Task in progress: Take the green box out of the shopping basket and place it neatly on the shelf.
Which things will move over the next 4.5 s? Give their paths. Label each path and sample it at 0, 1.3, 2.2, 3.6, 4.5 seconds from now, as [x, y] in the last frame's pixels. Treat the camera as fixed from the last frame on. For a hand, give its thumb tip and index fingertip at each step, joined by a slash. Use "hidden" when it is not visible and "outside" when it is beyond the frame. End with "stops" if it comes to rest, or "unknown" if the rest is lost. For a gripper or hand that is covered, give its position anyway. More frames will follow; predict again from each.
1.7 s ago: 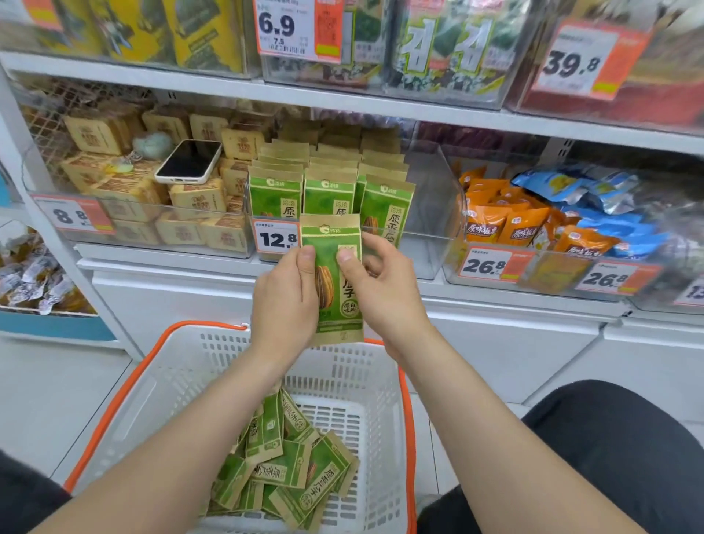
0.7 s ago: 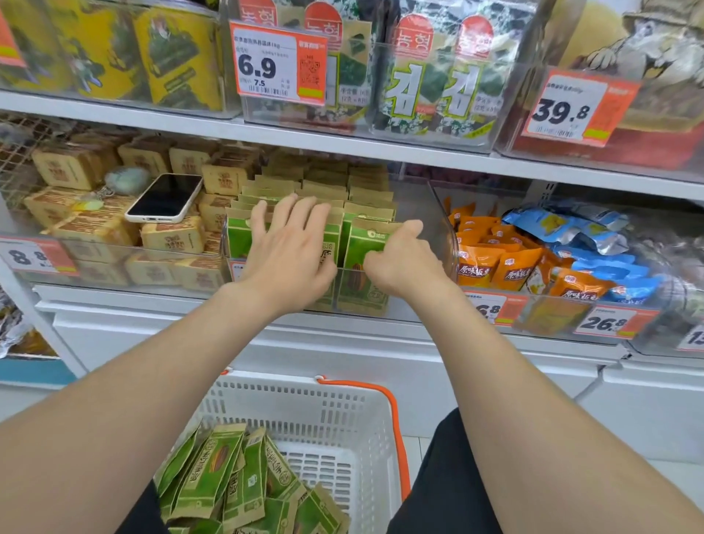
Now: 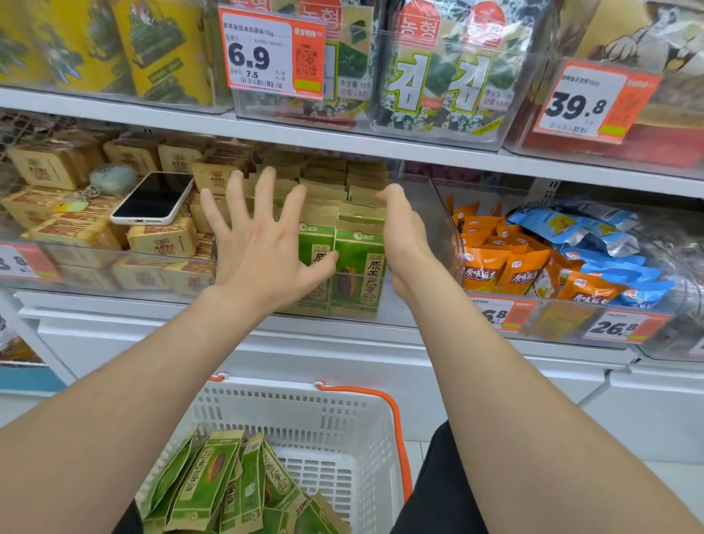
green sunflower seed packet: hidden hidden hidden [389, 324] [383, 257]
left hand: [334, 254]/[296, 195] [251, 404]/[253, 375] [290, 445]/[294, 446] [384, 321]/[389, 323] [393, 253]/[389, 268]
right hand: [378, 191]/[384, 208] [318, 389]/[327, 399] [380, 479]/[372, 487] [412, 331]/[412, 336] [408, 285]/[427, 260]

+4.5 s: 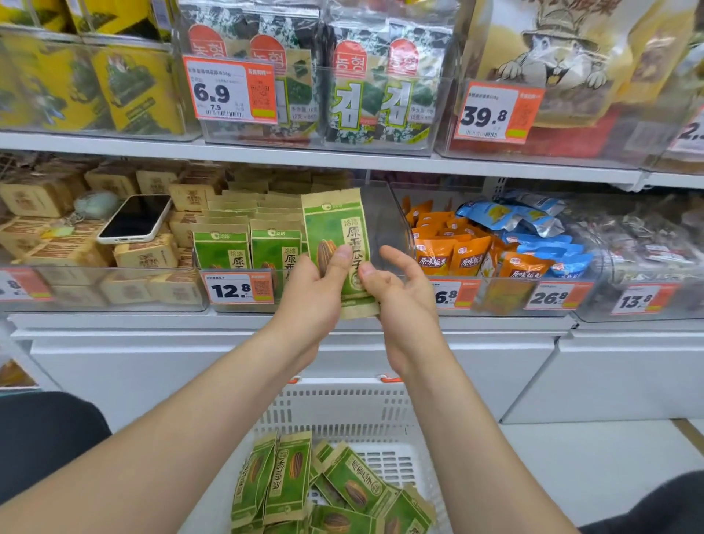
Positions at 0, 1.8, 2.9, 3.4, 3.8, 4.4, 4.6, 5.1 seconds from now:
green sunflower seed packet: [339, 251] hidden [367, 208] stops
green sunflower seed packet: [352, 479] [352, 479] [352, 479] [341, 479] [335, 489] [332, 389] [333, 353] [344, 301]
left hand: [346, 246]/[347, 260] [352, 261]/[335, 212] [332, 426]/[327, 408] [335, 402]/[335, 394] [329, 394]/[337, 392] [310, 346]/[301, 357] [340, 296]/[327, 316] [329, 239]/[333, 270]
right hand: [361, 273]/[378, 251] [373, 197]/[373, 185] [363, 429]/[356, 432] [362, 502]/[358, 489] [354, 495]/[344, 468] [346, 378]/[341, 377] [340, 320]/[347, 311] [356, 265]/[353, 272]

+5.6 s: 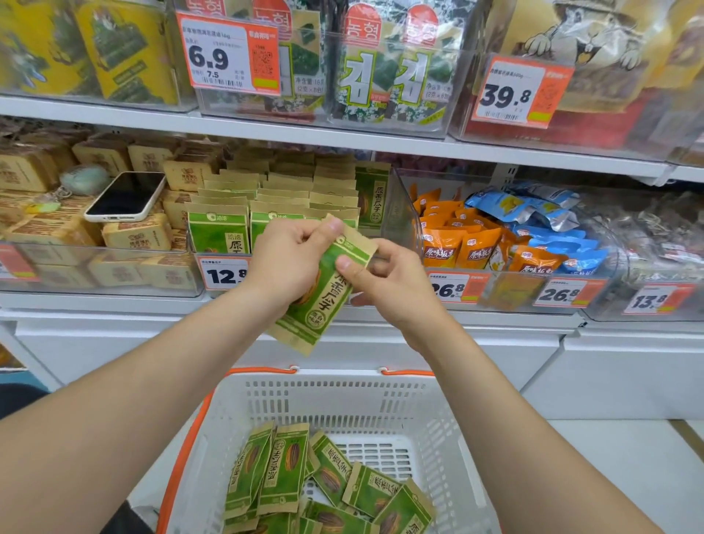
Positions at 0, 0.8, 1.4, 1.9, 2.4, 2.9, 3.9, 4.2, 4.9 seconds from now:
green sunflower seed packet: [322, 286] [377, 226] [375, 217] [375, 202] [375, 189] stops
green sunflower seed packet: [336, 521] hidden hidden hidden hidden hidden [330, 529] [324, 515] [346, 342]
left hand: [337, 217]/[343, 247] [342, 204]/[340, 220] [347, 252]/[327, 193] [347, 263]/[330, 198] [339, 264]/[333, 196] [329, 256]/[322, 210] [310, 435]/[308, 443] [302, 427]/[310, 432] [348, 311]/[341, 321]
right hand: [345, 262]/[350, 253] [384, 216]/[379, 215] [401, 227]/[383, 204] [388, 181]/[383, 154] [383, 242]/[372, 224] [393, 221]/[387, 217] [355, 527]/[324, 492] outside/[345, 519] [351, 306]/[356, 308]

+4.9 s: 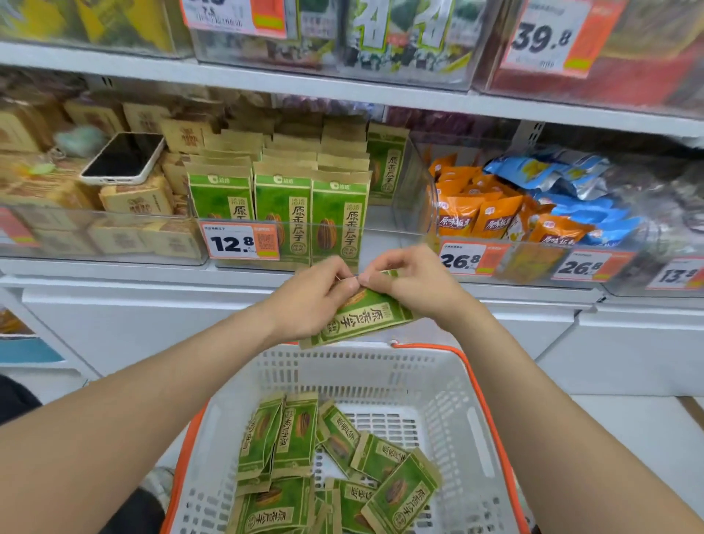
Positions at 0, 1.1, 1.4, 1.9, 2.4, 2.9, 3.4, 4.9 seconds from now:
green sunflower seed packet: [357, 312] [412, 157] [418, 164] [386, 189] [385, 194] [384, 199] [386, 174] [383, 168]
green sunflower seed packet: [403, 493] [403, 493] [403, 493] [403, 493] hidden hidden hidden [394, 511]
left hand: [357, 281]/[350, 292] [340, 195]/[355, 173] [351, 223]/[343, 163] [355, 223]/[340, 168] [355, 224]/[342, 169] [355, 225]/[341, 166] [354, 226]/[342, 168] [326, 427]/[324, 436]
right hand: [361, 276]/[366, 279] [407, 161]/[433, 112] [419, 163]/[425, 108] [409, 183]/[394, 162] [405, 138]/[400, 91] [398, 199]/[382, 163] [399, 218]/[387, 188] [400, 486]/[395, 477]

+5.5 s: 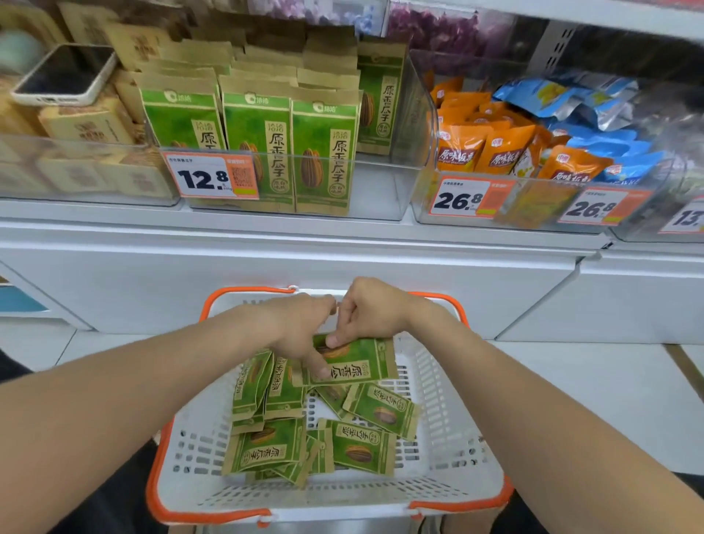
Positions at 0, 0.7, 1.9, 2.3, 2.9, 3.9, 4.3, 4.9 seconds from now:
green sunflower seed packet: [350, 359] [346, 150] [374, 101] [372, 102] [380, 107] [376, 183] stops
green sunflower seed packet: [382, 408] [382, 408] [382, 408] [382, 408] [382, 408] [382, 408] [382, 408] [365, 416]
left hand: [331, 378]/[332, 318] [329, 124]/[342, 130] [340, 171]/[339, 86] [340, 171]/[339, 84] [339, 172]/[342, 84] [311, 261]/[300, 265] [301, 351]/[297, 356] [321, 348]/[317, 352]
right hand: [327, 345]/[341, 340] [373, 138]/[374, 139] [403, 99]/[391, 72] [401, 97]/[393, 79] [388, 152]/[380, 134] [357, 244]/[365, 251] [384, 393]/[376, 387] [378, 413]/[362, 375]

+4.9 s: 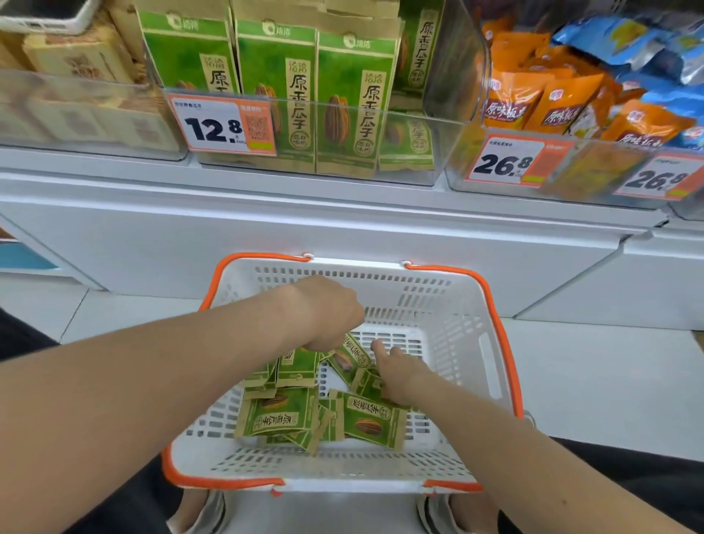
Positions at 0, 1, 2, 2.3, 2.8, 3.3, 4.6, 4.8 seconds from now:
green sunflower seed packet: [406, 142] [406, 142] [406, 142] [410, 145] [412, 131] [415, 43] [415, 52] [418, 37]
green sunflower seed packet: [377, 389] [366, 194] [405, 88] hidden hidden hidden hidden hidden
left hand: [338, 321]/[333, 325] [343, 69]/[341, 132] [345, 105]/[360, 11] [337, 90]/[356, 12] [328, 91]/outside [331, 97]/[358, 1] [340, 111]/[362, 4] [336, 109]/[364, 5]
right hand: [391, 386]/[376, 347] [368, 150]/[400, 94] [405, 104]/[409, 68] [401, 111]/[398, 106] [399, 139]/[389, 118] [449, 55]/outside [428, 64]/outside [443, 28]/[464, 1]

